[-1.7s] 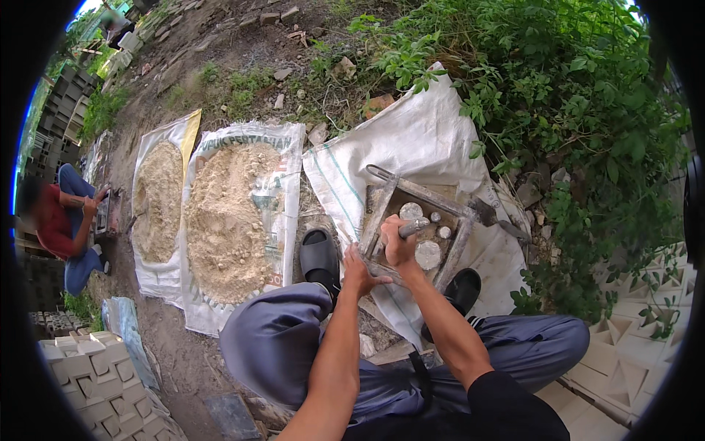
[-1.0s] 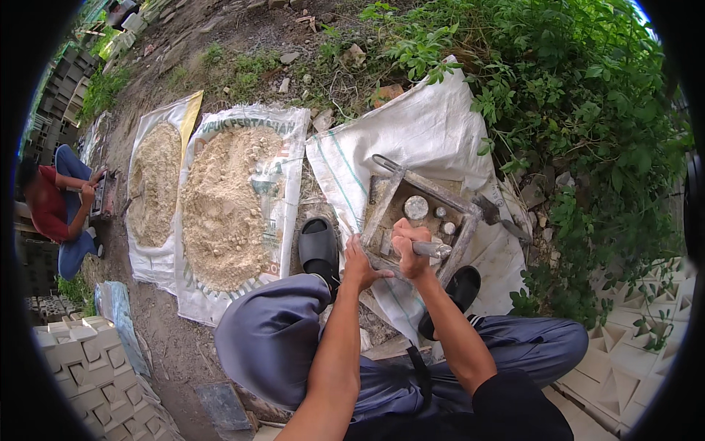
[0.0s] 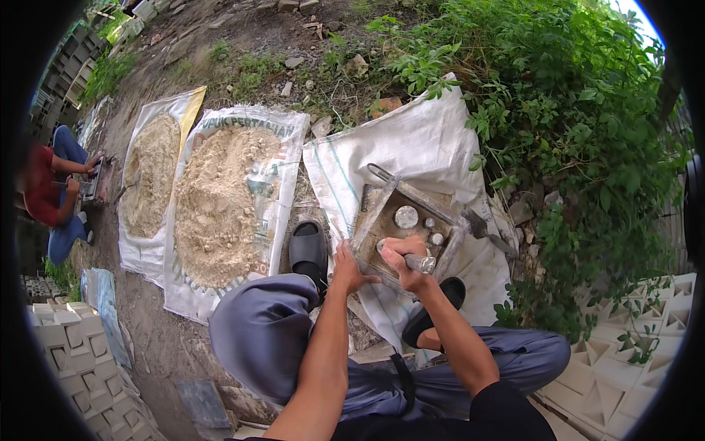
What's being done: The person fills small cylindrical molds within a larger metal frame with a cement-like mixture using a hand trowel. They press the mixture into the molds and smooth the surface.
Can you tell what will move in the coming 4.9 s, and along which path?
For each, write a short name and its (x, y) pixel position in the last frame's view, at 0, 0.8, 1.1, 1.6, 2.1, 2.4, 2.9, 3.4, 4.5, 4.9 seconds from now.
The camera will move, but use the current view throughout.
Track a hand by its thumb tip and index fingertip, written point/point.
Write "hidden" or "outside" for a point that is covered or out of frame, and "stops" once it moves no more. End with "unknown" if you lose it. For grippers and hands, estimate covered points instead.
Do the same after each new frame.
metal hand tamper: (405, 258) (402, 269) (396, 269) (404, 249) (410, 238) (403, 245) (384, 242) (397, 259) (439, 285) (480, 268)
left hand: (377, 281)/(344, 239) (379, 278)/(345, 237) (378, 280)/(346, 237) (380, 282)/(347, 237) (375, 281)/(342, 237) (376, 283)/(343, 239) (377, 282)/(351, 238) (378, 278)/(346, 233) (372, 276)/(340, 233) (380, 247)/(350, 214)
right hand: (383, 250)/(393, 261) (396, 259)/(400, 270) (385, 259)/(390, 269) (394, 235)/(398, 249) (389, 234)/(395, 248) (382, 238)/(388, 251) (370, 238)/(376, 251) (383, 249)/(390, 262) (429, 280)/(433, 287) (483, 252)/(481, 269)

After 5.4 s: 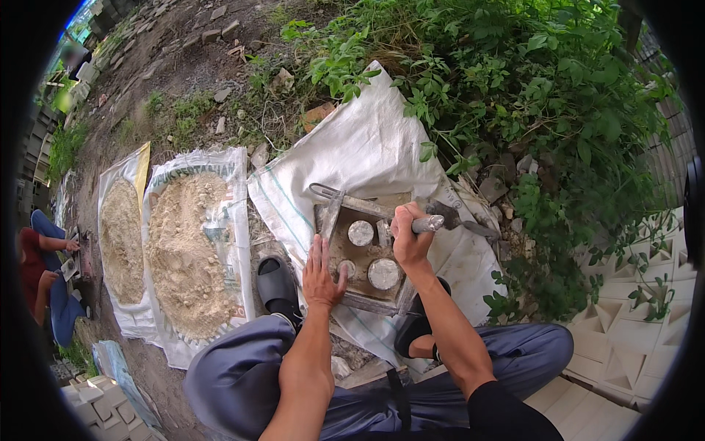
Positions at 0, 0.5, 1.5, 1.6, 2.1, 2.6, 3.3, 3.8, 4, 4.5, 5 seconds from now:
metal hand tamper: (410, 228) (406, 229) (422, 230) (416, 236) (431, 232) (419, 230) (407, 225) (417, 230) (426, 234) (418, 226) (413, 226)
right hand: (398, 208)/(399, 228) (397, 210)/(400, 227) (413, 207)/(408, 226) (405, 217)/(403, 235) (415, 206)/(408, 225) (405, 209)/(400, 226) (396, 208)/(396, 224) (410, 212)/(404, 229) (415, 209)/(407, 225) (410, 207)/(406, 227) (406, 210)/(402, 225)

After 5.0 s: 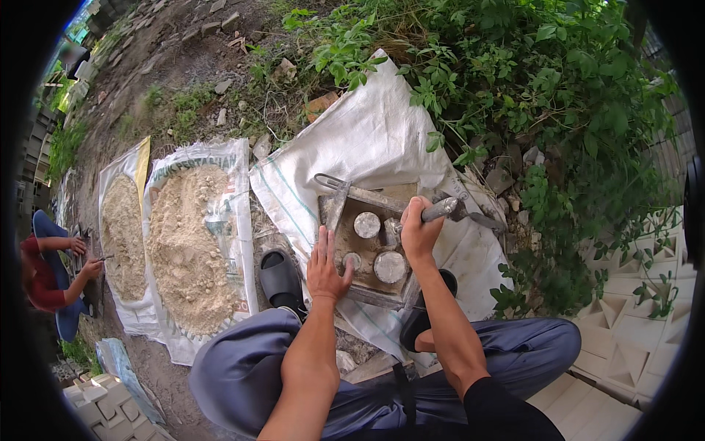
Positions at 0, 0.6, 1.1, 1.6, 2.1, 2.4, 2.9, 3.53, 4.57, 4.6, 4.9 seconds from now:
metal hand tamper: (422, 217) (425, 222) (419, 223) (429, 231) (426, 224) (429, 226) (415, 224) (423, 222) (424, 242) (416, 235) (423, 229)
right hand: (414, 200)/(410, 216) (420, 203)/(412, 220) (410, 207)/(408, 225) (429, 210)/(419, 228) (421, 202)/(414, 224) (429, 204)/(421, 225) (415, 206)/(407, 223) (421, 204)/(414, 225) (416, 220)/(411, 232) (412, 218)/(408, 230) (419, 211)/(413, 227)

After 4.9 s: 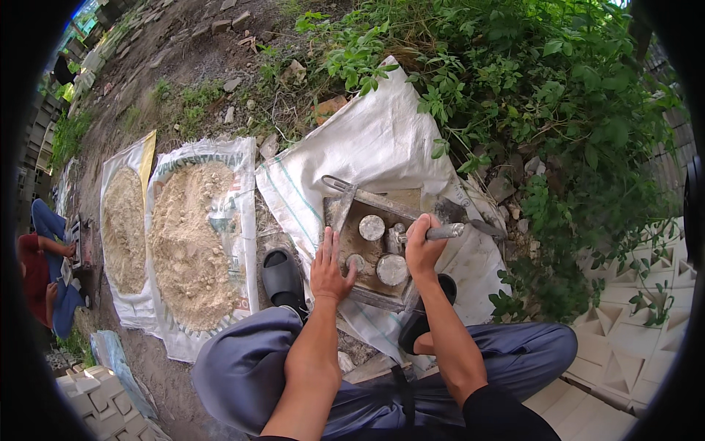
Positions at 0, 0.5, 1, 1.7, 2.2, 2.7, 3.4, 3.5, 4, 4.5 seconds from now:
metal hand tamper: (424, 234) (427, 241) (442, 239) (414, 241) (440, 246) (434, 228) (451, 255) (446, 220) (430, 243) (436, 232)
right hand: (421, 216)/(415, 232) (426, 223)/(416, 236) (443, 220)/(431, 234) (412, 222)/(409, 235) (429, 223)/(418, 239) (427, 205)/(418, 223) (457, 228)/(441, 244) (447, 195)/(439, 217) (429, 219)/(419, 235) (425, 212)/(419, 228)

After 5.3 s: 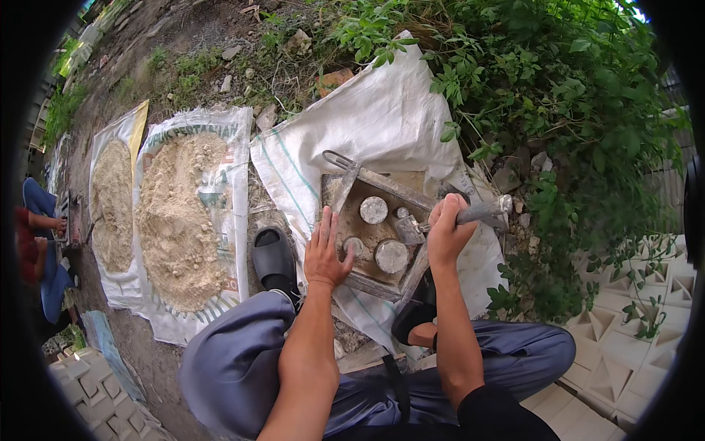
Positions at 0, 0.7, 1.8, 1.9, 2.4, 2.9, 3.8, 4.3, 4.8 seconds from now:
metal hand tamper: (451, 218) (430, 239) (440, 224) (427, 236) (446, 231) (409, 232) (574, 206) (547, 183) (546, 180)
left hand: (351, 246)/(335, 213) (353, 245)/(338, 212) (336, 246)/(331, 213) (339, 246)/(336, 212) (337, 247)/(334, 213) (339, 247)/(334, 214) (385, 239)/(382, 215) (395, 238)/(390, 205) (373, 235)/(360, 220)
right hand: (444, 197)/(435, 216) (423, 219)/(418, 234) (426, 207)/(420, 222) (418, 213)/(413, 227) (427, 206)/(419, 222) (395, 218)/(400, 229) (581, 157)/(578, 206) (543, 133)/(545, 177) (547, 140)/(537, 179)

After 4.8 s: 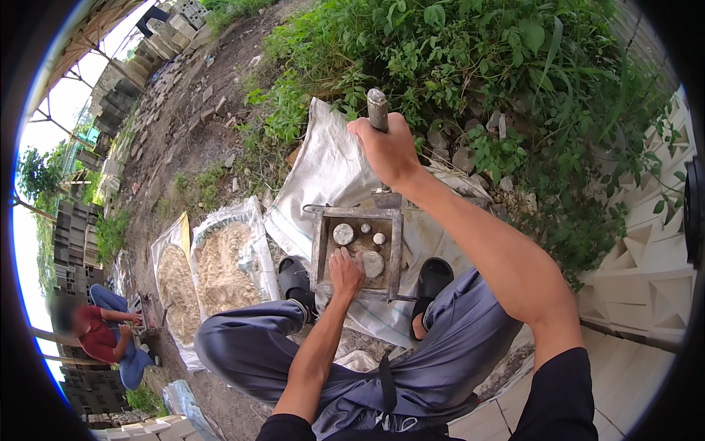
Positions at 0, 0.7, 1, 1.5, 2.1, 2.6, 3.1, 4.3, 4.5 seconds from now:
metal hand tamper: (381, 149) (375, 154) (377, 154) (380, 155) (366, 207) (375, 242) (378, 252) (380, 246) (382, 237)
left hand: (361, 255)/(349, 247) (375, 249)/(363, 253) (385, 261)/(380, 249) (385, 268)/(374, 246) (375, 289)/(354, 271) (373, 286)/(317, 275) (379, 292)/(322, 277) (375, 297)/(319, 280) (374, 296)/(318, 281)
right hand: (353, 125)/(371, 154) (349, 128)/(363, 155) (349, 127)/(364, 153) (355, 131)/(367, 156) (349, 180)/(358, 201) (360, 224)/(374, 242) (368, 244)/(377, 255) (369, 233)/(381, 246) (368, 225)/(379, 239)

